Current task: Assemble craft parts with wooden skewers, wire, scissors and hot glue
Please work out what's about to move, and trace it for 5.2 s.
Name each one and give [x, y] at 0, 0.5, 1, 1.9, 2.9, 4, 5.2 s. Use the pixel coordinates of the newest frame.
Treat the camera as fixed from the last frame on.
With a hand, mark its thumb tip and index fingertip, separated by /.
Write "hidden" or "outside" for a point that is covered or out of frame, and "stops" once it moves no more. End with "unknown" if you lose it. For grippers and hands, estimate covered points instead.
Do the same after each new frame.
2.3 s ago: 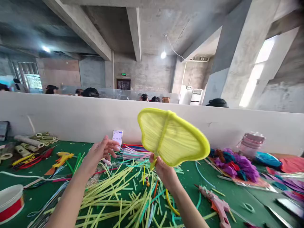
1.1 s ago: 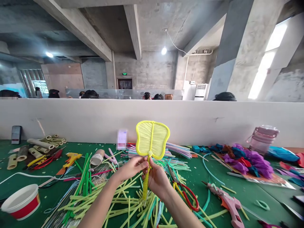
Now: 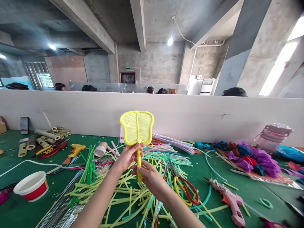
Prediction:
yellow handmade fan: [138, 134] [110, 141] [76, 147] [96, 145] [137, 159] [151, 143] [152, 142]
left hand: [140, 144]/[142, 145] [112, 147]/[114, 150] [76, 159]/[81, 156] [91, 161]/[97, 161] [127, 179]/[130, 182] [149, 164]/[148, 170] [151, 166]/[154, 169]
right hand: [137, 165]/[135, 162] [129, 177]/[128, 173] [121, 195]/[119, 193] [123, 183]/[119, 179] [142, 161]/[142, 155] [152, 157]/[147, 174] [152, 162]/[150, 169]

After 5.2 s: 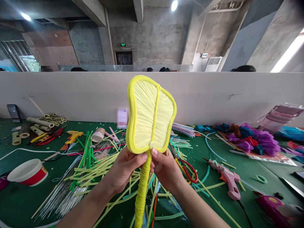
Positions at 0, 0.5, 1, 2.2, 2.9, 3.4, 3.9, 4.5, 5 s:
yellow handmade fan: [152, 125] [155, 123] [152, 126] [147, 120] [74, 137] [74, 142] stops
bunch of pale yellow-green pipe cleaners: [102, 171] [102, 171] [102, 171] [102, 171] [102, 171] [102, 171] [102, 171] [109, 173] [105, 171]
left hand: [150, 154]/[153, 156] [146, 156]/[151, 164] [147, 162]/[152, 167] [141, 144]/[143, 145] [75, 147]/[73, 154] [77, 152]/[72, 153] [89, 184]/[88, 174] [138, 182]/[143, 171] [121, 175]/[138, 162]
right hand: [151, 149]/[149, 157] [151, 151]/[149, 161] [149, 154]/[147, 161] [146, 142]/[142, 142] [141, 150]/[139, 145] [137, 153]/[137, 150] [131, 220]/[125, 198] [155, 207]/[143, 201] unknown

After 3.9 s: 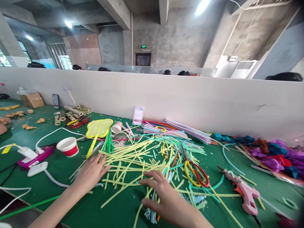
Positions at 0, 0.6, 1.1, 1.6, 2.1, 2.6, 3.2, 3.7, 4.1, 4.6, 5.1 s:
bunch of pale yellow-green pipe cleaners: [127, 157] [129, 159] [127, 157] [129, 156] [132, 155] [127, 153] stops
wooden skewer: hidden hidden hidden hidden hidden hidden hidden [181, 121] [177, 128] [172, 139] [148, 179]
single pale yellow-green pipe cleaner: hidden hidden hidden hidden hidden hidden [167, 145] [172, 129] [160, 153] [154, 171] [154, 171]
left hand: [109, 165]/[108, 158] [149, 174]/[154, 165] [135, 165]/[150, 157] [144, 165]/[148, 155] [150, 174]/[155, 169] [146, 167]/[149, 162] [146, 168]/[150, 161] [146, 167]/[151, 160] [144, 165]/[150, 161] [145, 166]/[150, 166] [141, 165]/[140, 154]
right hand: [145, 198]/[140, 181] [163, 198]/[153, 190] unknown

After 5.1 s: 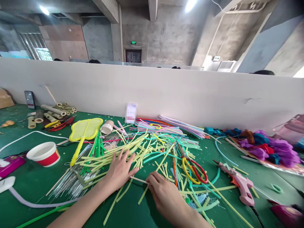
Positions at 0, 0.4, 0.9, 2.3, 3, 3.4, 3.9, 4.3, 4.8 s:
bunch of pale yellow-green pipe cleaners: [119, 154] [111, 156] [119, 160] [119, 160] [117, 158] [139, 158] [137, 181] stops
wooden skewer: [145, 182] [162, 188] [156, 197] [154, 201] stops
small clear bag of beads: [114, 144] [114, 144] [114, 144] [114, 144] [114, 144] [114, 144] [111, 151] [128, 159] [128, 159]
red and yellow handled scissors: [192, 168] [192, 168] [192, 168] [192, 168] [200, 164] stops
left hand: [137, 167]/[135, 155] [124, 154]/[129, 149] [150, 190]/[159, 184] [146, 180]/[154, 179] [134, 161]/[131, 148] [139, 172]/[142, 162] [120, 154]/[117, 145] [138, 166]/[134, 151] [94, 143]/[95, 145]
right hand: [152, 183]/[147, 185] [155, 170]/[155, 178] [159, 192]/[160, 167] [171, 162]/[169, 149] [167, 155]/[170, 144] [157, 161]/[154, 152] [148, 183]/[139, 171] stops

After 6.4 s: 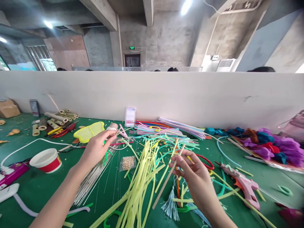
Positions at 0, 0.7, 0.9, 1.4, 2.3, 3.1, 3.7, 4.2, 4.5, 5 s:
wooden skewer: [169, 176] [175, 179] [175, 200] [179, 196] [166, 186] [165, 186] [166, 184] [173, 165] [169, 167] [163, 184]
left hand: [115, 137]/[116, 134] [168, 171]/[165, 169] [178, 188]/[176, 181] [179, 205]/[180, 194] [169, 178]/[170, 185] [170, 181]/[172, 187] [170, 182]/[171, 188] [161, 168]/[160, 170] [163, 169]/[163, 170] [161, 167]/[160, 170]
right hand: [178, 156]/[178, 154] [187, 154]/[185, 155] [190, 153]/[187, 153] [191, 152]/[189, 152] [170, 163]/[166, 174] [175, 160]/[171, 170] [174, 160]/[171, 170] [169, 165]/[169, 179] [164, 169]/[165, 183] [158, 177]/[157, 192]

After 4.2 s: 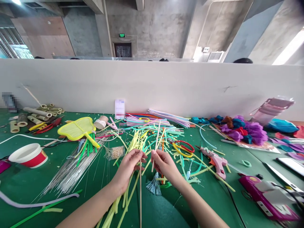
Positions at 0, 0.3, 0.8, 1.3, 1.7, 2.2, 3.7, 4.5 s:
bunch of pale yellow-green pipe cleaners: [131, 166] [131, 166] [131, 166] [131, 166] [124, 159] [99, 156] [104, 159] [104, 159]
wooden skewer: [155, 149] [151, 151] [146, 166] [150, 160] [156, 155] [155, 153] [149, 165] [149, 166]
left hand: [145, 153]/[145, 155] [146, 153]/[147, 155] [145, 152]/[145, 155] [147, 154]/[149, 160] [145, 159]/[139, 167] [125, 152]/[123, 154] [151, 164]/[150, 169] [152, 165]/[149, 170]
right hand: [152, 149]/[153, 162] [148, 153]/[149, 165] [143, 161]/[142, 173] [147, 153]/[148, 159] [157, 145]/[158, 153] [157, 144]/[158, 151] [149, 151]/[151, 159] [148, 153]/[151, 160]

